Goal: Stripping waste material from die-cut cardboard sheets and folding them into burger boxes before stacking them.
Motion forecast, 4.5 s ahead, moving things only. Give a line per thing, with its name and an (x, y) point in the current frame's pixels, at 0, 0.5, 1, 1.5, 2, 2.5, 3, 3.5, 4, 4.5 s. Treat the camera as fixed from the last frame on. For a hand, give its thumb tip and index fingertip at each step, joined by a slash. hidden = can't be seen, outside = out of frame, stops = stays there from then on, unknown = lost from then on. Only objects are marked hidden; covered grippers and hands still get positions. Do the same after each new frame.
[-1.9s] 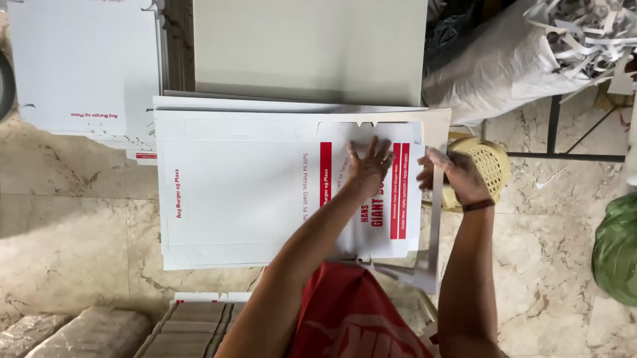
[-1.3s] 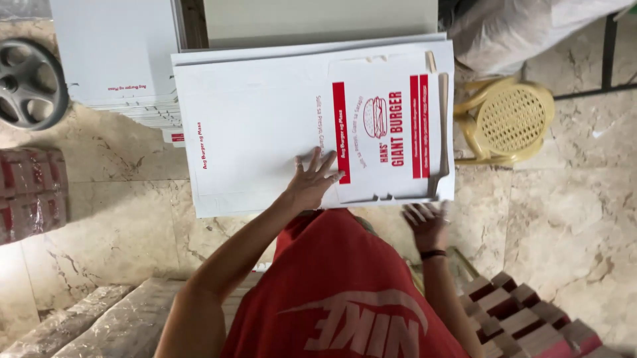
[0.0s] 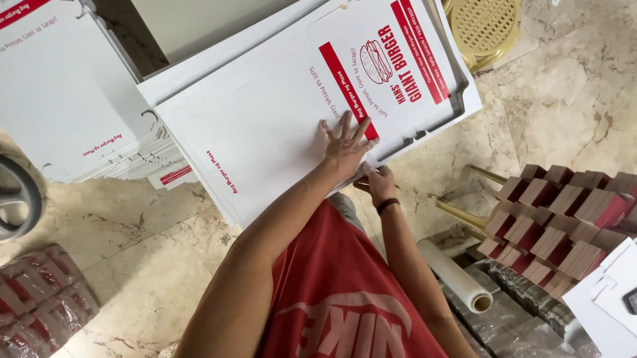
printed burger box blanks: (309, 107) (312, 111) (310, 107) (310, 110) (313, 109) (316, 114) (319, 121) (317, 130) stops
white cardboard waste frame: (380, 165) (388, 166) (383, 160) (377, 161) (380, 157) (379, 169) (372, 174) (360, 182) (362, 179) (357, 183)
left hand: (342, 160)/(375, 140) (358, 168)/(376, 132) (358, 165)/(378, 126) (333, 166)/(369, 133) (334, 168)/(354, 133) (337, 173)/(357, 134) (252, 213)/(273, 179) (259, 221)/(279, 177) (247, 204)/(281, 175) (262, 198)/(283, 170)
right hand: (365, 163)/(367, 166) (377, 162)/(368, 171) (368, 161)/(369, 186) (359, 159)/(362, 184) (359, 162)/(358, 185) (362, 167)/(363, 178) (330, 212)/(323, 209) (271, 240)/(268, 247) (263, 226)/(263, 240) (264, 232)/(259, 243)

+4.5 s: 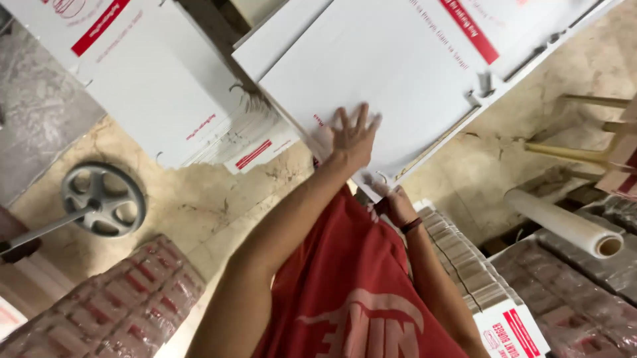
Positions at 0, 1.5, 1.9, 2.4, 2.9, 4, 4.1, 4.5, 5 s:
printed burger box blanks: (413, 60) (442, 94) (461, 105) outside (432, 28) (432, 42) (413, 55) (414, 56) (421, 52)
white cardboard waste frame: (478, 109) (522, 134) (554, 126) outside outside outside outside outside outside
left hand: (361, 150)/(379, 117) (411, 16)/(407, 38) (441, 37)/(440, 36) (362, 46)/(362, 28) (393, 151)/(368, 137) (518, 60)/(489, 56) (569, 29)/outside (584, 9)/outside (598, 11)/outside
right hand: (371, 183)/(366, 195) (451, 188)/(441, 189) (487, 191)/(485, 187) outside outside outside/(585, 11) outside outside/(616, 2) (613, 18)/(631, 18)

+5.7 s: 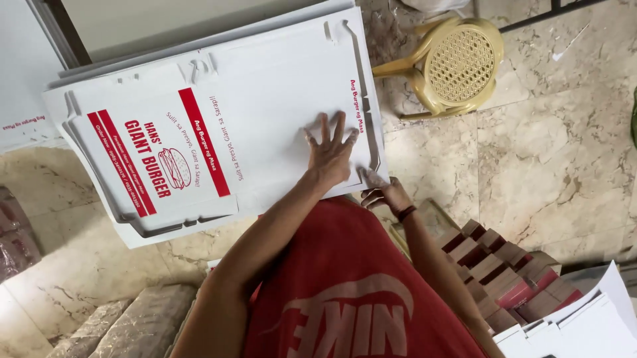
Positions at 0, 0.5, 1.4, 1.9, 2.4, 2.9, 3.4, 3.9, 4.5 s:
printed burger box blanks: (227, 134) (224, 133) (236, 132) (262, 118) (262, 121) (252, 130) (254, 127) (255, 127) (267, 118)
white cardboard waste frame: (201, 56) (193, 56) (201, 54) (208, 49) (249, 208) (266, 205) (261, 200) (268, 202) (280, 205)
left hand: (337, 163)/(355, 132) (333, 168)/(355, 125) (345, 159)/(360, 125) (191, 195)/(178, 173) (234, 188)/(246, 149) (234, 194)/(243, 147) (233, 185)/(248, 144) (232, 182)/(248, 140) (231, 168)/(238, 136)
right hand: (366, 176)/(363, 185) (360, 167)/(358, 195) (377, 176)/(381, 170) (387, 161)/(380, 163) (243, 197)/(262, 199) (254, 197)/(255, 218) (255, 194)/(251, 219) (257, 193)/(250, 203) (265, 197)/(269, 192)

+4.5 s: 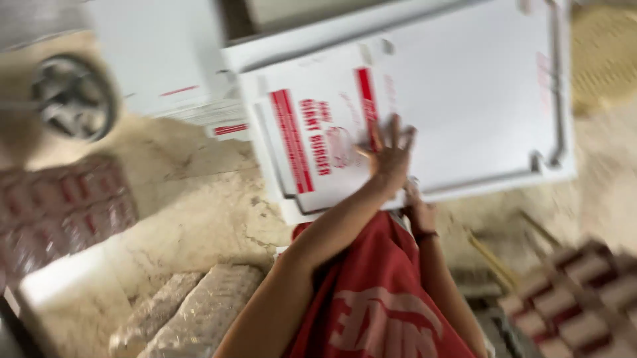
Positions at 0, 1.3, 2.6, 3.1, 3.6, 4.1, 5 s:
printed burger box blanks: (403, 109) (381, 121) (395, 118) stops
white cardboard waste frame: (423, 199) (413, 198) (421, 147) outside outside outside outside
left hand: (389, 156)/(403, 123) (286, 185)/(280, 190) (217, 169)/(216, 179) outside outside outside (271, 12)/outside
right hand: (409, 189)/(408, 185) (557, 85)/(559, 84) outside outside outside outside outside

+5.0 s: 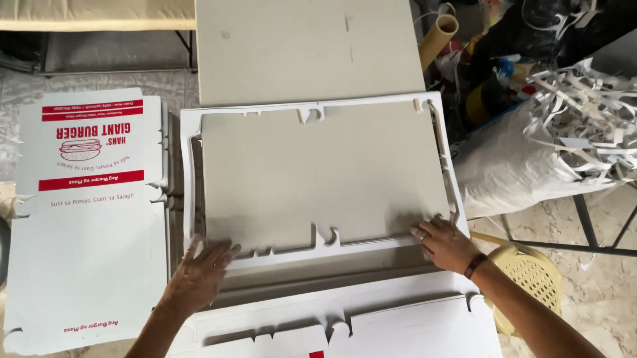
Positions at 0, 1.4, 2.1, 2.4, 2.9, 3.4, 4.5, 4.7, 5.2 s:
printed burger box blanks: (348, 336) (348, 336) (348, 336) (348, 336) (348, 336) (348, 336) (348, 336) (348, 336) outside
white cardboard waste frame: (320, 179) (320, 175) (329, 173) (318, 176) (319, 177) (334, 178) (317, 179) (327, 175) (327, 175)
left hand: (221, 268)/(236, 250) (227, 269)/(238, 247) (227, 269)/(235, 256) (226, 270)/(234, 256) (202, 236)/(176, 217) (191, 239)/(191, 233) (200, 243)/(189, 231) (173, 268)/(141, 256) outside
right hand: (423, 247)/(412, 229) (421, 240)/(419, 231) (420, 238)/(416, 229) (422, 240)/(412, 227) (451, 216)/(467, 208) (464, 220)/(471, 226) (463, 214)/(464, 208) (505, 220)/(505, 222) outside

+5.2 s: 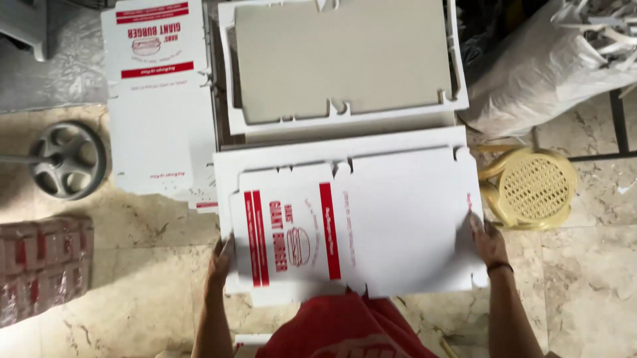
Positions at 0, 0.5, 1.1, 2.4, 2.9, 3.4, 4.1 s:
printed burger box blanks: (353, 227) (355, 224) (357, 234) (294, 239) (120, 178) (136, 78) (149, 91)
left hand: (233, 236)/(234, 230) (237, 243)/(236, 244) (243, 253)/(218, 243) (120, 247)/(124, 232) outside outside (128, 259)/(139, 252)
right hand: (472, 214)/(476, 221) (469, 221)/(474, 216) (471, 228)/(481, 229) unknown

